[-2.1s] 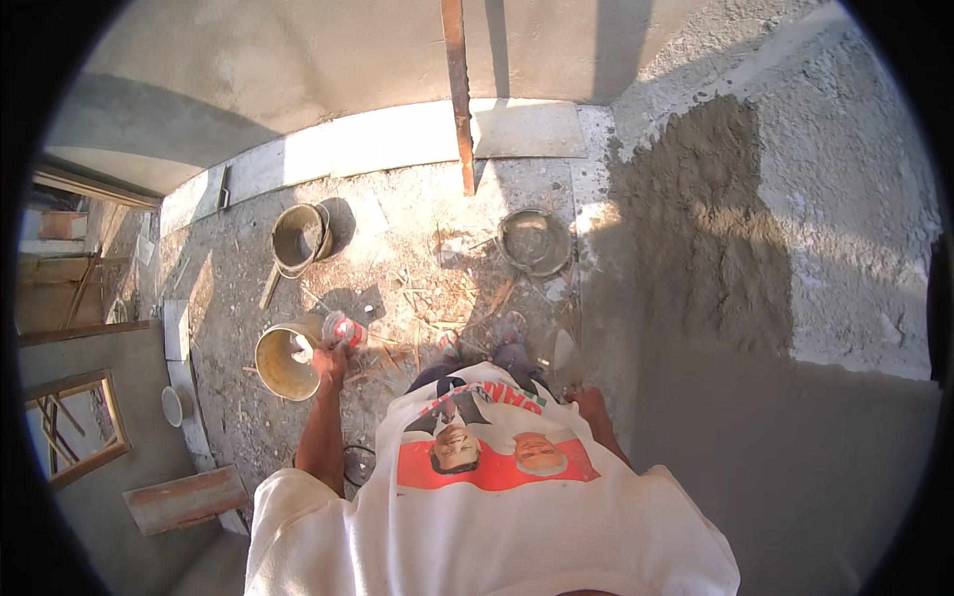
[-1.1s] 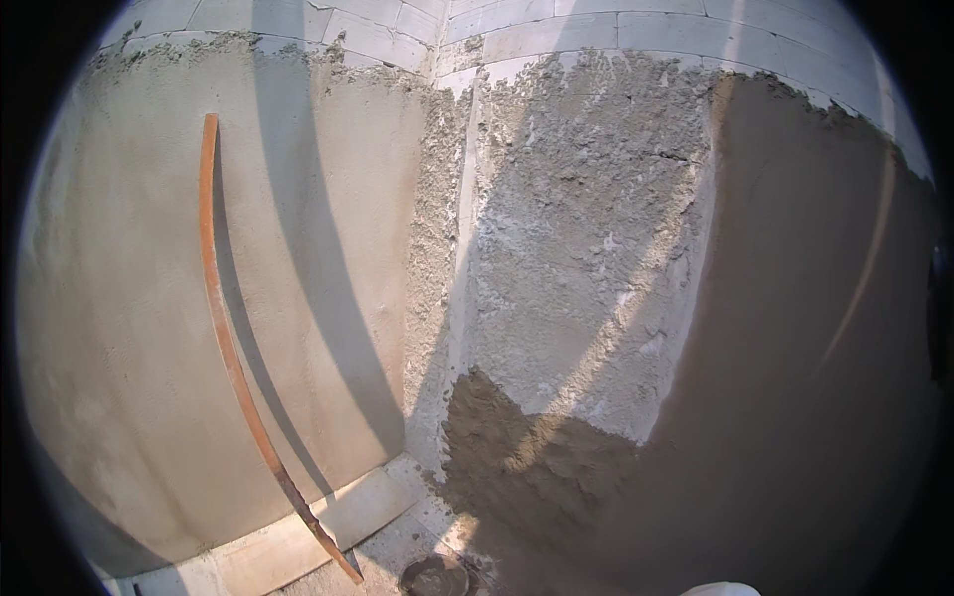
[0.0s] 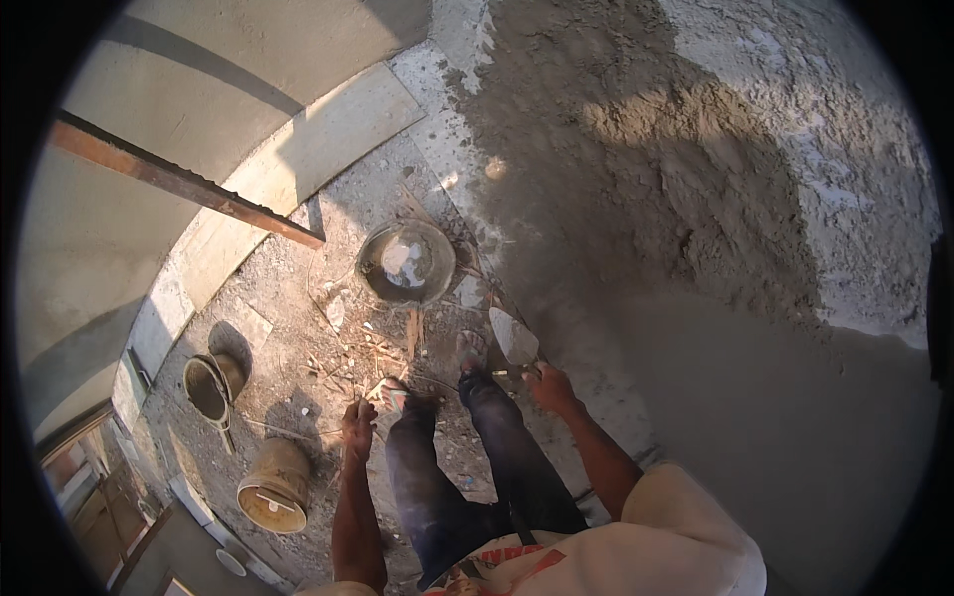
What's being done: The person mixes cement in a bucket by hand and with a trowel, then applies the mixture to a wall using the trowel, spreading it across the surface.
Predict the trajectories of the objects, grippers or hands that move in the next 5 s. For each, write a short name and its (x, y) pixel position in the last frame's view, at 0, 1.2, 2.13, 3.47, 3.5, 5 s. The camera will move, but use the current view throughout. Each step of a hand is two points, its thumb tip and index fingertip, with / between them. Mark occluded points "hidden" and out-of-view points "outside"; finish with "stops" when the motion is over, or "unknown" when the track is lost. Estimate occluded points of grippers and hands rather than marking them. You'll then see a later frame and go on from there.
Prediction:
cement mixing bucket: (405, 264) (430, 272) (432, 280) (423, 282) (423, 282) (428, 275)
wooden-handled trowel: (517, 344) (437, 261) (422, 270) (462, 264) (462, 264) (448, 243)
left hand: (366, 404)/(368, 402) (385, 266)/(386, 264) (391, 259)/(393, 254) stops
right hand: (525, 375)/(539, 364) (444, 272)/(454, 274) (428, 267)/(431, 262) (473, 271)/(478, 265) (472, 274)/(478, 267) (462, 257)/(464, 252)

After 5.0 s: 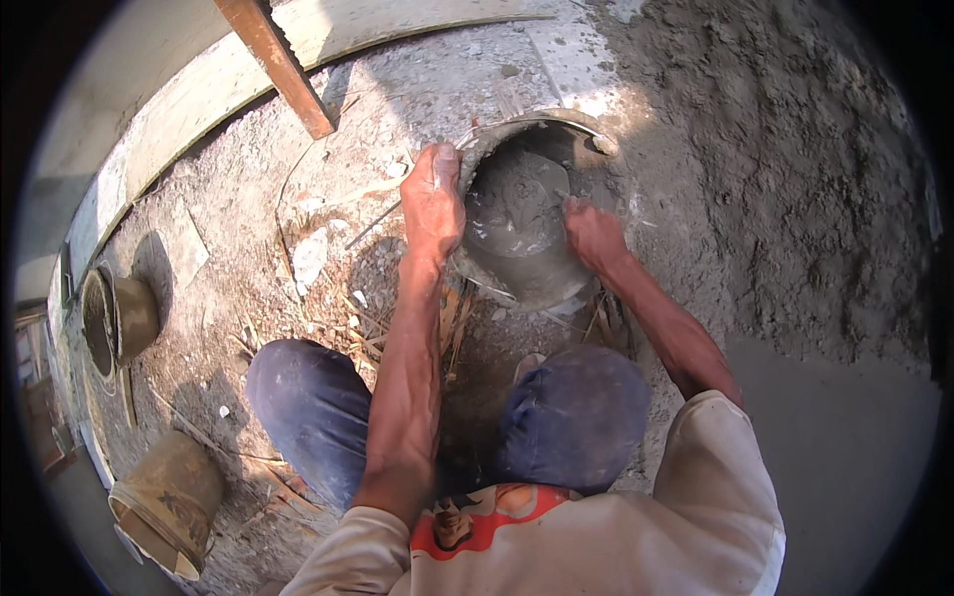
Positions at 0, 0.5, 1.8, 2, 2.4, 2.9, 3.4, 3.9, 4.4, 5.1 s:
cement mixing bucket: (534, 209) (513, 213) (531, 214) (533, 221) (538, 211) (527, 195) (551, 200) (562, 221) (540, 220) (524, 179)
wooden-handled trowel: (549, 186) (574, 183) (567, 195) (560, 227) (513, 256) (532, 215) (550, 207) (557, 207) (562, 236) (500, 230)
left hand: (448, 146)/(453, 157) (444, 141)/(451, 153) (458, 140)/(467, 155) (447, 144)/(457, 160) (431, 145)/(440, 160) (421, 147)/(434, 161) (456, 140)/(462, 155) (462, 154)/(466, 178) (464, 148)/(473, 164) (427, 130)/(440, 145)
right hand: (570, 217)/(572, 212) (600, 213)/(596, 198) (600, 218)/(603, 221) (584, 252)/(586, 242) (519, 267)/(534, 269) (543, 203)/(529, 215) (564, 246)/(562, 237) (573, 237)/(575, 231) (582, 262)/(589, 253) (527, 263)/(533, 252)

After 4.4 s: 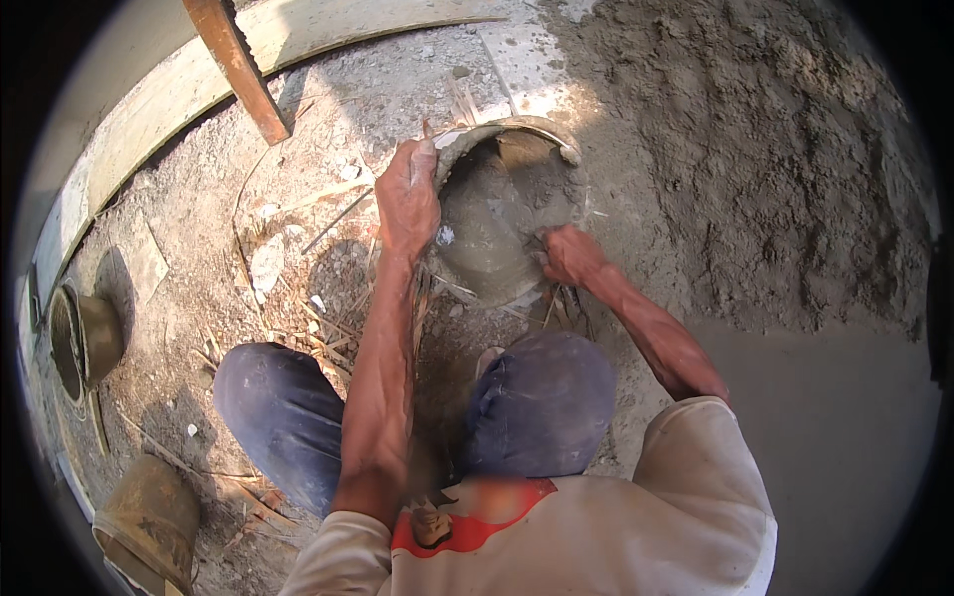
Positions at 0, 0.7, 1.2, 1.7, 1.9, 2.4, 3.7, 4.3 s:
cement mixing bucket: (504, 210) (487, 172) (487, 125) (487, 125) (487, 125) (487, 125) hidden hidden
wooden-handled trowel: (522, 231) (462, 226) (494, 182) hidden hidden (715, 585) hidden hidden
left hand: (428, 145)/(436, 161) (391, 128)/(403, 144) (255, 258)/(245, 258) outside outside (386, 345)/(387, 365) unknown
right hand: (543, 255)/(549, 246) (490, 257)/(494, 246) (526, 222)/(544, 219) unknown

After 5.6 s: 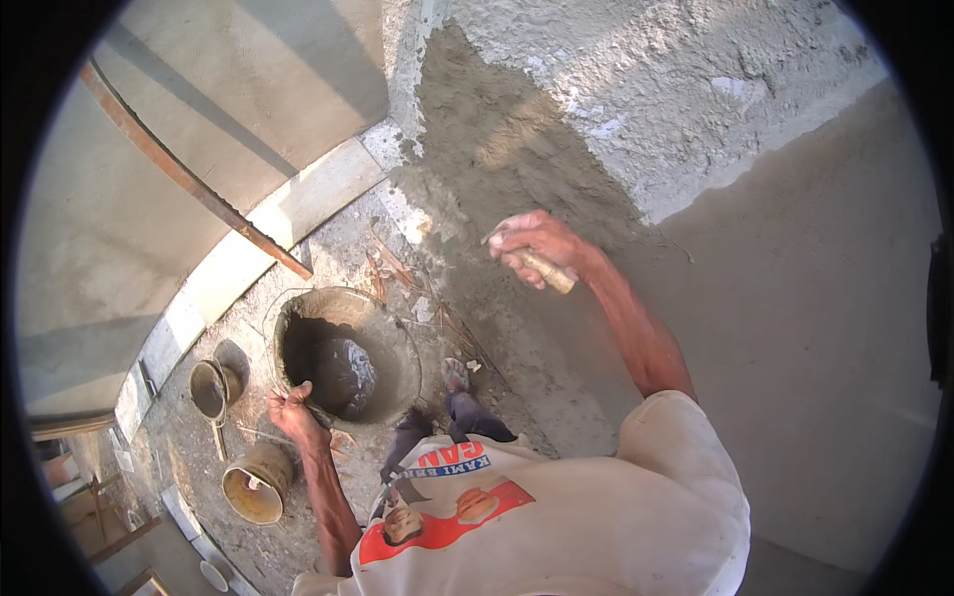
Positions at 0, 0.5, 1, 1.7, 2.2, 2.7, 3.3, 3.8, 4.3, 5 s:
cement mixing bucket: (346, 355) (349, 354) (367, 335) (348, 338) (346, 330) (344, 333) (378, 334) (387, 309) (376, 308) (364, 285)
wooden-handled trowel: (495, 243) (488, 268) (380, 327) (373, 353) (348, 361) (485, 321) (470, 299) (398, 338) (396, 324) (359, 328)
left hand: (306, 389)/(291, 391) (315, 363)/(294, 370) (318, 332)/(290, 333) (305, 341)/(277, 346) (298, 340)/(278, 338) (293, 354)/(278, 344) (339, 336)/(315, 340) (337, 314)/(307, 320) (332, 319)/(304, 320) (311, 310)/(290, 307)
right hand: (498, 241)/(499, 252) (508, 325)/(515, 304) (405, 361)/(403, 349) (405, 371)/(405, 356) (374, 395)/(378, 373) (507, 326)/(505, 334) (504, 349)/(504, 319) (436, 370)/(428, 356) (434, 350)/(430, 339) (388, 363)/(394, 336)

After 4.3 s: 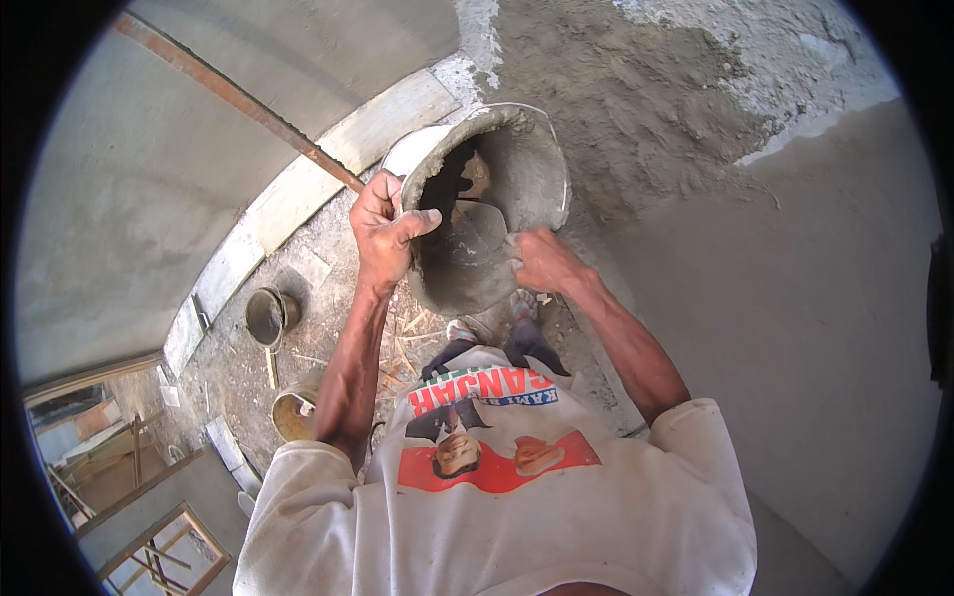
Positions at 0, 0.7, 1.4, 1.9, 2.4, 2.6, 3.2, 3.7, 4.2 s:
cement mixing bucket: (480, 206) (464, 184) (417, 253) (474, 217) (468, 203) (460, 201) (454, 195) (469, 205) (463, 185)
wooden-handled trowel: (486, 235) (450, 234) (822, 152) (497, 202) (483, 184) (456, 234) (485, 179) (474, 235) (448, 236)
left hand: (431, 214)/(399, 212) (402, 208)/(380, 204) (372, 271)/(347, 278) (420, 216)/(392, 214) (404, 202)/(377, 195) (394, 201)/(367, 195) (405, 208)/(377, 212) (414, 222)/(381, 216) (399, 211)/(374, 204)
right hand: (525, 265)/(521, 254) (480, 271)/(486, 245) (825, 194)/(810, 208) (524, 255)/(527, 243) (503, 228)/(505, 219) (496, 259)/(495, 248) (501, 224)/(504, 219) (505, 267)/(505, 252) (478, 274)/(482, 250)

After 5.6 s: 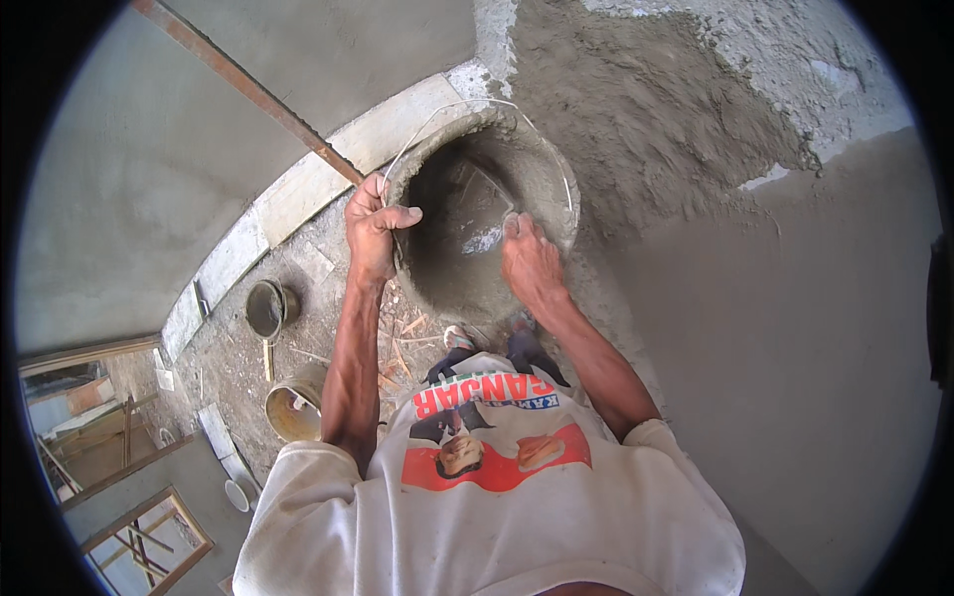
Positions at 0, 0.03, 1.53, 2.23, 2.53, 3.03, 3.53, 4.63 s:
cement mixing bucket: (483, 213) (484, 210) (437, 185) (467, 177) (467, 165) (400, 230) (396, 261) (222, 329)
wooden-handled trowel: (495, 194) (492, 204) (477, 170) (455, 226) (451, 211) (564, 65) (612, 227) hidden
left hand: (409, 212)/(392, 193) (409, 209)/(393, 189) (393, 214)/(362, 217) (397, 208)/(367, 198) (403, 193)/(377, 188) (359, 267)/(339, 262) (350, 294)/(331, 296) (316, 347)/(322, 348)
right hand: (514, 254)/(516, 236) (514, 251)/(516, 233) (486, 217)/(492, 205) (484, 261)/(486, 236) (479, 245)/(485, 221) (594, 73)/(591, 88) (617, 241)/(616, 253) (620, 319)/(621, 325)

